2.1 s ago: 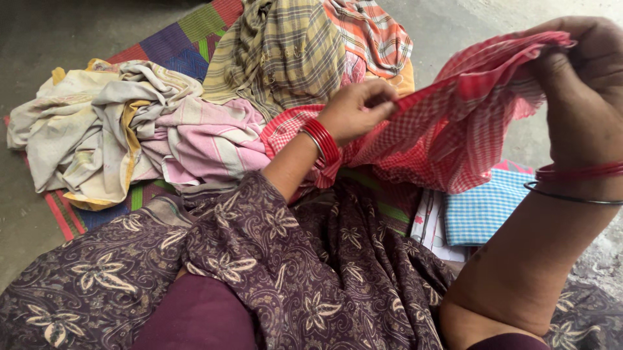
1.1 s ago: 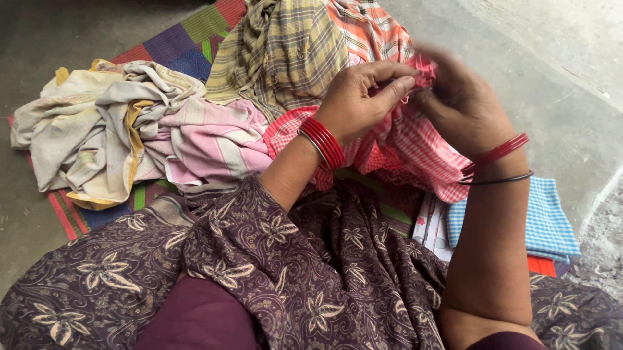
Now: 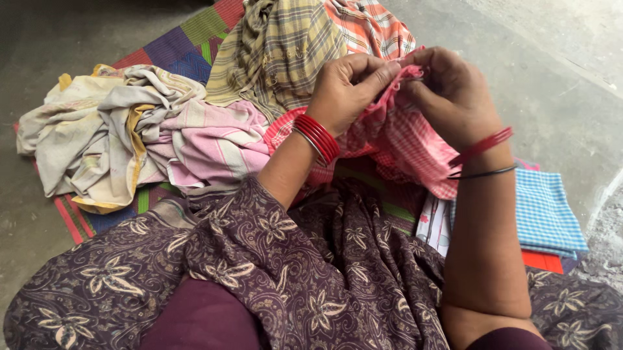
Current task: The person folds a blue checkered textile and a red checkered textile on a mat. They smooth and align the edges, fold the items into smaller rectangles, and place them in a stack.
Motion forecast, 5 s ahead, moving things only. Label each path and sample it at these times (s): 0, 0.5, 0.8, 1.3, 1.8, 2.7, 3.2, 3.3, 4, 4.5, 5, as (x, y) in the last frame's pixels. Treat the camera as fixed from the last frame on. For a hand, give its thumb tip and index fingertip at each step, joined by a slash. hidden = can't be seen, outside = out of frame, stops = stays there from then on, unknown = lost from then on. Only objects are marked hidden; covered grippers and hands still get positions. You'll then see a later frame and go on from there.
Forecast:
red checkered cloth: (399, 131) (395, 127) (396, 117) (396, 138) (411, 109) (401, 106) (399, 120) (397, 131) (407, 126) (441, 123) (398, 55)
left hand: (391, 70)/(393, 72) (397, 79)/(402, 65) (378, 71)/(385, 58) (401, 85)/(407, 59) (366, 85)/(360, 77) (355, 34)/(351, 17) (384, 61)/(385, 44) (395, 68)/(399, 46) (420, 89)/(389, 9) (378, 156)/(382, 146) (277, 76)/(290, 55)
right hand: (411, 84)/(407, 67) (421, 76)/(413, 65) (450, 76)/(442, 64) (397, 90)/(385, 75) (515, 41)/(510, 41) (492, 50)/(489, 48) (428, 82)/(423, 68) (409, 82)/(407, 68) (439, 71)/(430, 60) (567, 53)/(566, 33) (533, 80)/(527, 63)

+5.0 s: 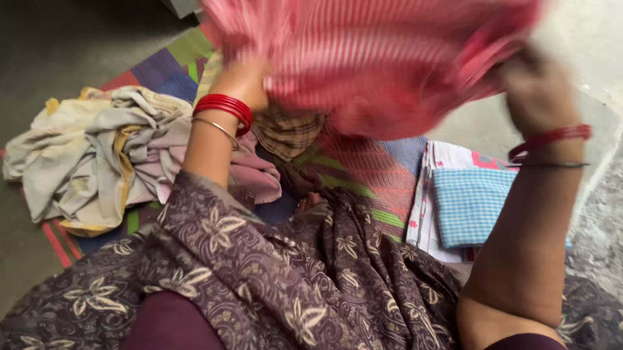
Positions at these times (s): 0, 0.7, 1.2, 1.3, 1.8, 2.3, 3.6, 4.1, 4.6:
red checkered cloth: (375, 58) (350, 82) (326, 109) (318, 85) (340, 116) (340, 108) (362, 126) (346, 127) (347, 131)
left hand: (258, 85)/(270, 64) (134, 58)/(137, 39) (139, 63)/(144, 56) (117, 46)/(107, 29) (333, 111)/(332, 72) (370, 126)/(373, 116) (343, 109)/(340, 108) (333, 89)/(333, 88) (357, 102)/(344, 96)
right hand: (507, 77)/(501, 59) (543, 67)/(535, 53) (504, 97)/(497, 87) (508, 82)/(503, 73) (413, 122)/(400, 106) (403, 122)/(390, 111) (486, 40)/(479, 41) (407, 88)/(396, 77) (377, 93)/(370, 88)

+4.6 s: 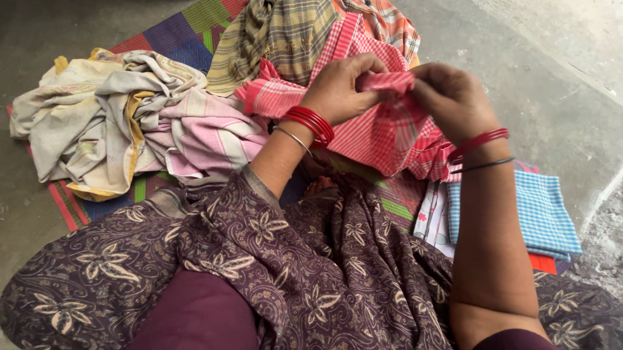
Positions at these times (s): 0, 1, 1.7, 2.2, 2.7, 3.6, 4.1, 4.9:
red checkered cloth: (375, 122) (365, 140) (359, 126) (360, 111) (363, 126) (362, 124) (340, 109) (331, 101)
left hand: (389, 93)/(376, 85) (387, 74)/(392, 76) (359, 74)/(354, 70) (309, 19)/(298, 18) (379, 72)/(389, 60) (371, 51)/(398, 17) (338, 21)/outside outside/(291, 11)
right hand: (412, 84)/(405, 79) (397, 93)/(392, 72) (358, 113)/(345, 95) (387, 99)/(379, 94) (390, 80)/(394, 72) (389, 70)/(394, 44) (354, 119)/(343, 100) (344, 116)/(346, 108)

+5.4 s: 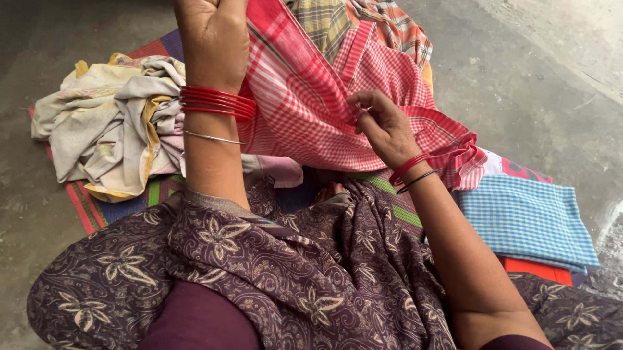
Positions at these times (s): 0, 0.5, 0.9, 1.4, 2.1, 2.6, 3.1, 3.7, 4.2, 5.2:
red checkered cloth: (326, 102) (319, 102) (337, 96) (360, 106) (383, 126) (349, 116) (351, 139) (343, 135) (343, 130) (329, 114)
right hand: (360, 115)/(352, 104) (376, 101)/(379, 96) (420, 77)/(421, 72) (433, 74)/(435, 69) (405, 81)/(409, 66) (360, 136)/(355, 128) (340, 141)/(328, 133) (353, 115)/(352, 98) (330, 152)/(321, 131) (348, 123)/(347, 109)

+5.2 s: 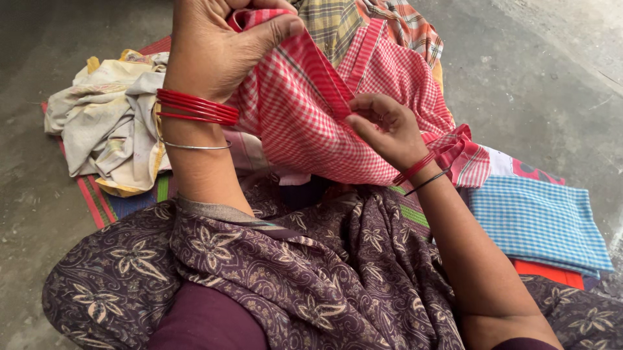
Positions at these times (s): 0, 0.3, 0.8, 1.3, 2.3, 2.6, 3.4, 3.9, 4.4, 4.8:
red checkered cloth: (336, 112) (334, 112) (352, 101) (380, 105) (380, 131) (357, 111) (344, 113) (338, 108) (353, 103) (392, 108)
left hand: (302, 25)/(291, 9) (295, 14)/outside (299, 32)/(287, 22) (328, 26)/(339, 18) (375, 72)/(360, 75) (325, 53)/(316, 62) (275, 57)/(276, 62) (261, 32)/(257, 45) (268, 25)/(274, 32) (335, 44)/(330, 44)
right hand: (354, 121)/(353, 107) (365, 109)/(365, 102) (451, 61)/(453, 55) (430, 75)/(430, 67) (396, 92)/(386, 81) (364, 114)/(349, 104) (369, 110)/(371, 109) (366, 134)/(362, 123) (414, 87)/(419, 77) (469, 81)/(467, 75)

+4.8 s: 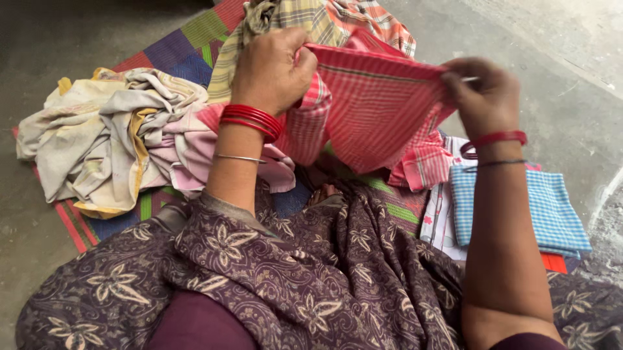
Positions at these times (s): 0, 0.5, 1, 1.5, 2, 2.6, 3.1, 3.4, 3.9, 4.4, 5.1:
red checkered cloth: (370, 107) (384, 118) (378, 135) (354, 122) (325, 121) (318, 118) (333, 103) (353, 104) (352, 116) (360, 131) (346, 106)
left hand: (307, 47)/(303, 47) (357, 56)/(360, 54) (382, 90)/(378, 86) (311, 63)/(315, 69) (259, 48)/(265, 60) (249, 29)/(256, 44) (245, 15)/(238, 40) (265, 32)/(271, 33) (317, 44)/(329, 36) (374, 90)/(355, 87) (307, 17)/(284, 10)
right hand: (444, 76)/(442, 70) (425, 69)/(424, 63) (392, 75)/(391, 70) (370, 100)/(354, 97) (342, 121)/(340, 113) (345, 137)/(344, 135) (395, 83)/(398, 73) (423, 72)/(419, 66) (392, 78)/(387, 69) (390, 74)/(374, 67) (380, 85)/(383, 75)

